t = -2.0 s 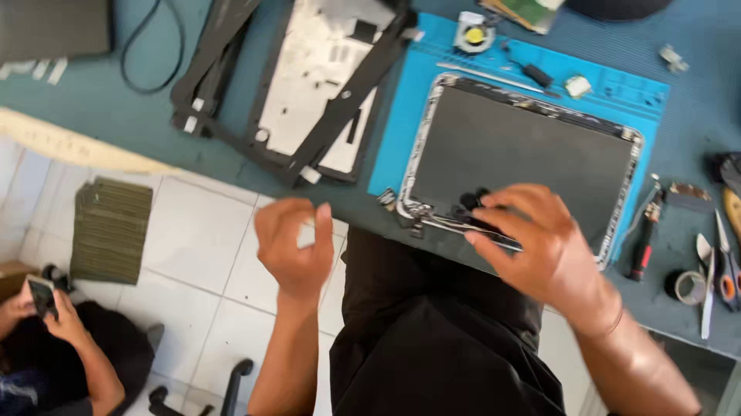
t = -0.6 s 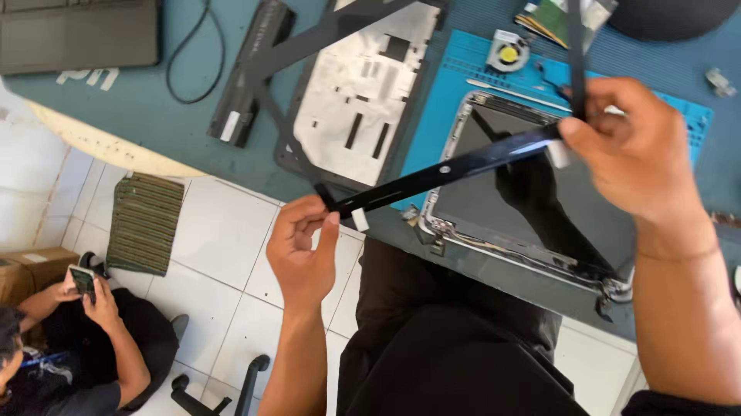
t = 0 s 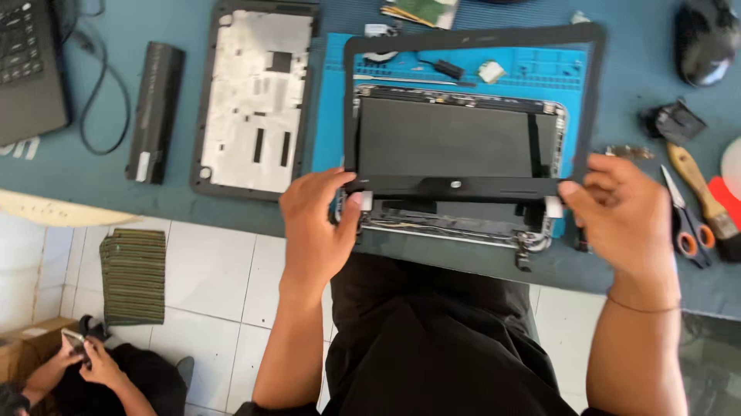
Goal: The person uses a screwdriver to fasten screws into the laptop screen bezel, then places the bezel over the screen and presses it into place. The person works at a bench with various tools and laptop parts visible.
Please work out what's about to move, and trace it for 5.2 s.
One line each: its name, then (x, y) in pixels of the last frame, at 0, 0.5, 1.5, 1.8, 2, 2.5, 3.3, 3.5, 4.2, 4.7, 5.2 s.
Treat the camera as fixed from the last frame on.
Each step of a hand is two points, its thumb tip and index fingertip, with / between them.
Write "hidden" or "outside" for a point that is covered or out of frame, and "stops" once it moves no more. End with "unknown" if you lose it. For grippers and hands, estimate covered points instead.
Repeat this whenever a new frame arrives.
black laptop screen bezel: (469, 113) (460, 129) (461, 143) (465, 144) (459, 142) (458, 145) (464, 151) (464, 151) (454, 154) (457, 144) (459, 134)
left hand: (355, 194)/(355, 178) (368, 194)/(352, 179) (370, 187)/(352, 167) (443, 224)/(434, 203) (491, 231)/(493, 209) (500, 226)/(507, 212) (466, 219)/(466, 197) (357, 168)/(342, 150) (357, 139)/(341, 129) (360, 122)/(347, 114) (335, 159)/(336, 119)
right hand: (566, 185)/(587, 161) (544, 197)/(563, 168) (541, 191)/(563, 184) (590, 189)/(607, 210) (560, 218)/(565, 225) (543, 231)/(549, 229) (550, 225)/(563, 203) (575, 203)/(601, 187) (466, 235)/(465, 203) (472, 227)/(471, 201) (508, 209)/(509, 173)

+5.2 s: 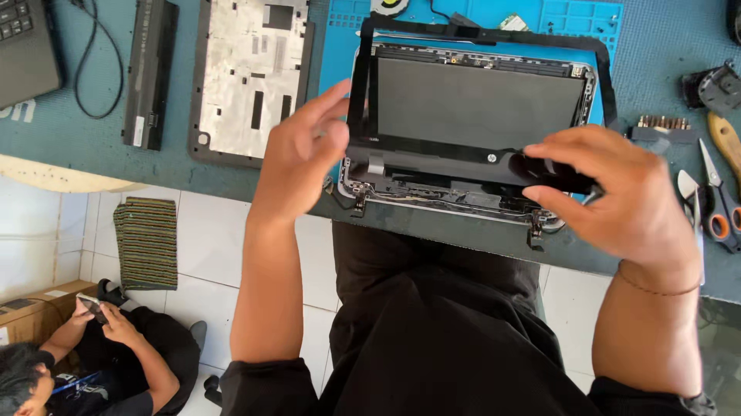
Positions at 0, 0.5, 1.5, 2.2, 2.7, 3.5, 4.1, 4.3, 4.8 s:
black laptop screen bezel: (480, 106) (485, 111) (484, 110) (487, 100) (487, 91) (483, 109) (477, 106) (472, 103) (470, 113)
left hand: (341, 128)/(345, 85) (355, 170)/(353, 146) (347, 182)/(342, 160) (357, 186)/(346, 165) (360, 182)/(348, 161) (354, 179)/(344, 160) (353, 178)/(356, 163) (347, 179)/(351, 161) (344, 183)/(354, 165)
right hand: (528, 192)/(532, 152) (568, 188)/(615, 136) (602, 188)/(609, 180) (608, 197)/(616, 195) (610, 198)/(621, 194) (604, 197)/(613, 197) (583, 195)/(589, 201) (578, 203)/(585, 192) (570, 222)/(571, 217)

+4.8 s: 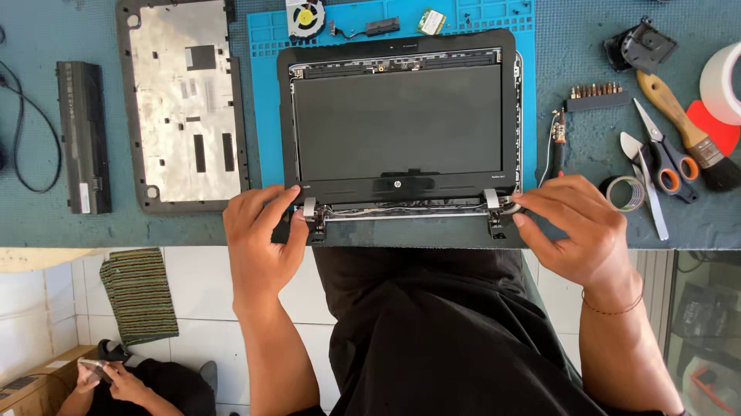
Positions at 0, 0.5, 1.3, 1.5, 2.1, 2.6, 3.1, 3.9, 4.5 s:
left hand: (293, 211)/(299, 192) (375, 201)/(377, 188) (434, 205)/(453, 173) (438, 198)/(452, 164) (446, 207)/(461, 186) (440, 213)/(451, 190) (269, 226)/(252, 215) (295, 245)/(268, 222) (299, 243)/(298, 237)
right hand: (519, 206)/(518, 201) (515, 219)/(507, 211) (520, 217)/(515, 205) (520, 216)/(516, 204) (527, 216)/(526, 211) (522, 210)/(525, 203) (421, 210)/(422, 189) (358, 217)/(338, 190) (361, 213)/(345, 194)

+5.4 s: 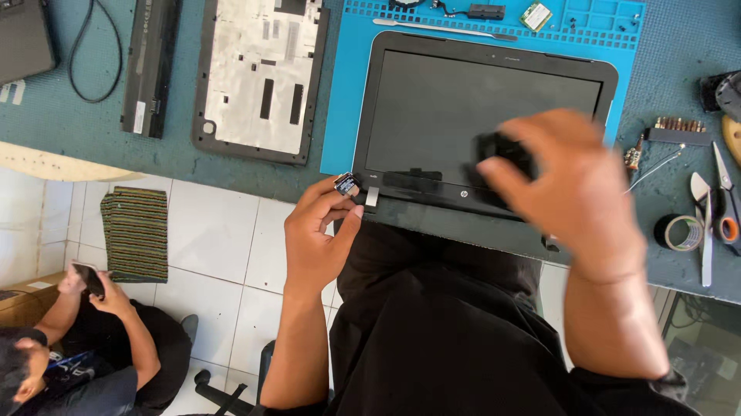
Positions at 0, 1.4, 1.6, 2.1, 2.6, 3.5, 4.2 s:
left hand: (357, 209)/(359, 194) (366, 217)/(349, 205) (371, 201)/(379, 201) (434, 229)/(413, 209) (559, 231)/(568, 228) (514, 212)/(549, 202) (524, 210)/(544, 210)
right hand: (488, 162)/(507, 126) (582, 173)/(597, 156) (613, 167)/(630, 158) (591, 194)/(609, 172) (578, 177)/(610, 152) (629, 222)/(632, 217) (579, 233)/(578, 235)

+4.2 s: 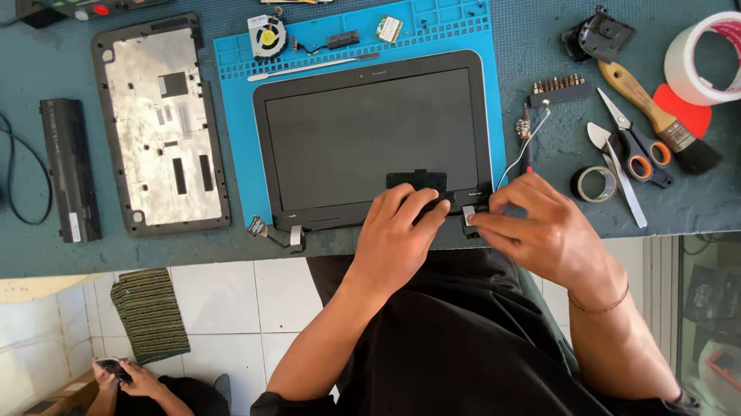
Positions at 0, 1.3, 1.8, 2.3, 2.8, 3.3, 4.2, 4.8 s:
left hand: (430, 208)/(444, 204) (461, 217)/(459, 220) (469, 214)/(468, 217) (481, 240)/(477, 220) (474, 191)/(480, 180) (472, 202)/(485, 185) (477, 196)/(483, 184) (492, 177)/(488, 136)
right hand: (478, 218)/(476, 220) (472, 219)/(480, 225) (484, 181)/(491, 160) (480, 151)/(494, 140) (491, 145)/(495, 138) (488, 141)/(489, 114) (488, 109)/(487, 99) (483, 66)/(481, 60)

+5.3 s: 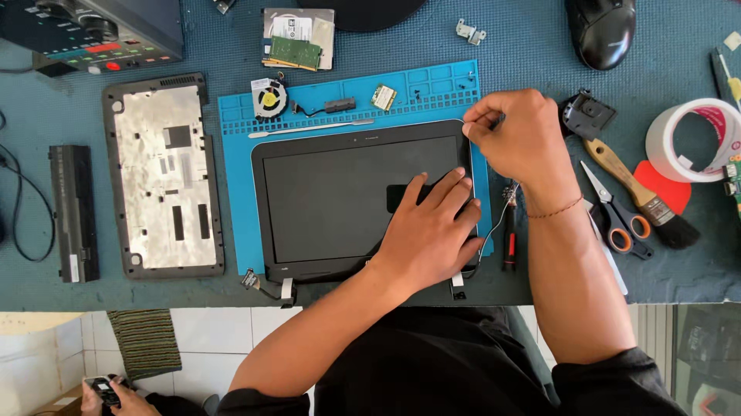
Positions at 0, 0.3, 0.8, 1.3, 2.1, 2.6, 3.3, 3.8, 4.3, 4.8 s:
left hand: (481, 239)/(477, 206) (480, 239)/(476, 206) (428, 183)/(427, 165) (390, 170)/(390, 145) (393, 172)/(390, 147) (396, 176)/(391, 141) (400, 140)/(397, 133) (401, 142)/(398, 127) (411, 132)/(406, 119) (407, 131)/(395, 120)
right hand: (473, 131)/(468, 121) (465, 124)/(462, 118) (459, 125)/(460, 120) (451, 135)/(442, 121) (437, 134)/(436, 119) (434, 128)/(436, 119) (442, 135)/(437, 122) (460, 129)/(468, 119) (466, 126)/(470, 119) (443, 119)/(444, 116)

